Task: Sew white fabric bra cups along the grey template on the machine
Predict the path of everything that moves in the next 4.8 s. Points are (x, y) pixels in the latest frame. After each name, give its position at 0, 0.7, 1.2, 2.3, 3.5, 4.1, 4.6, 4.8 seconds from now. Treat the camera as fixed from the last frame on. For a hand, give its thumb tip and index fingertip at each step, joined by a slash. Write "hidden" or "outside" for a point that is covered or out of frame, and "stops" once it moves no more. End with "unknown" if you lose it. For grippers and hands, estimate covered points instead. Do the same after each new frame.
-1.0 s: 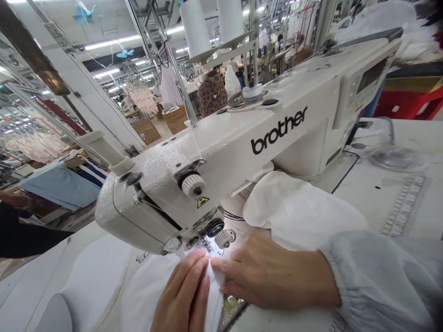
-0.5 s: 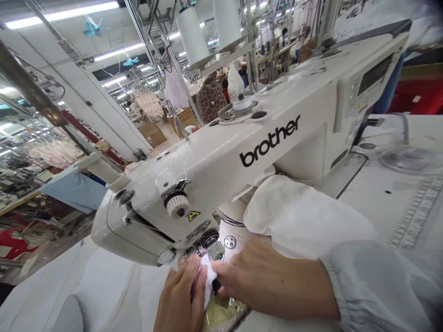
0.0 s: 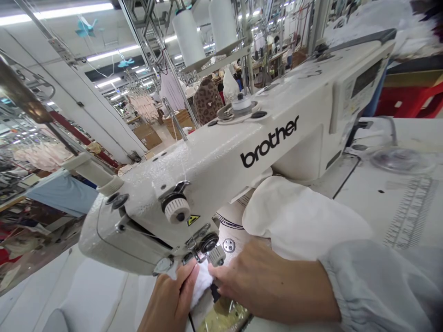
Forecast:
stitched white fabric cup: (170, 290) (161, 291) (159, 297) (159, 295) (157, 296) (154, 302) stops
left hand: (193, 273)/(194, 282) (195, 288)/(206, 281) (199, 287)/(210, 272) (199, 287)/(211, 276) (200, 283)/(208, 267) (203, 288)/(213, 273) (204, 288)/(216, 266) (202, 289)/(215, 267)
right hand: (221, 290)/(222, 276) (231, 290)/(230, 293) (236, 287)/(235, 293) (236, 283)/(238, 292) (231, 280)/(232, 285) (231, 279)/(227, 284) (227, 279)/(231, 284) (228, 278)/(231, 284)

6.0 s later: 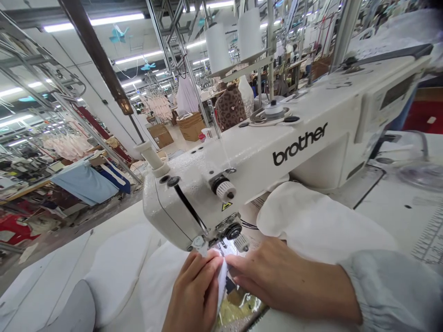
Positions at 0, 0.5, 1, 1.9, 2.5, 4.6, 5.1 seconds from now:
stitched white fabric cup: (170, 286) (180, 287) (186, 295) (181, 292) (181, 293) hidden hidden
left hand: (213, 275)/(224, 262) (219, 289)/(231, 294) (207, 277)/(216, 275) (211, 284)/(222, 271) (208, 282)/(220, 289) unknown
right hand: (238, 273)/(243, 274) (240, 284)/(256, 291) (241, 288)/(258, 293) (246, 284)/(256, 290) (242, 276)/(252, 279) unknown

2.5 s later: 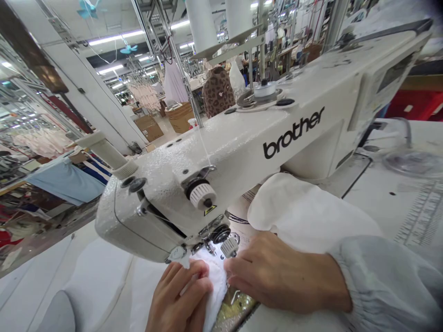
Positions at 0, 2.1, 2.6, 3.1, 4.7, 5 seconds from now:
grey cup template: (57, 314) (57, 314) (57, 314) (57, 314) outside outside

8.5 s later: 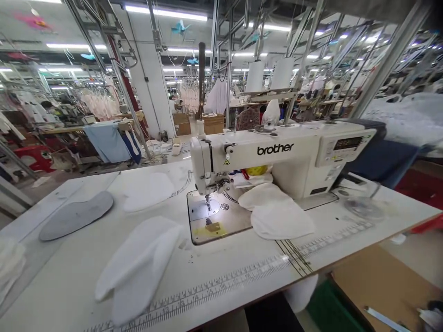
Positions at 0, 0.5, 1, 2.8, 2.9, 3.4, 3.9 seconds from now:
white fabric cup panel: (138, 266) (138, 266) (157, 250) (229, 207) (229, 207) (229, 207) hidden
white fabric cup panel: (280, 219) (280, 219) (280, 219) (278, 200) (272, 223) (246, 250) (202, 252)

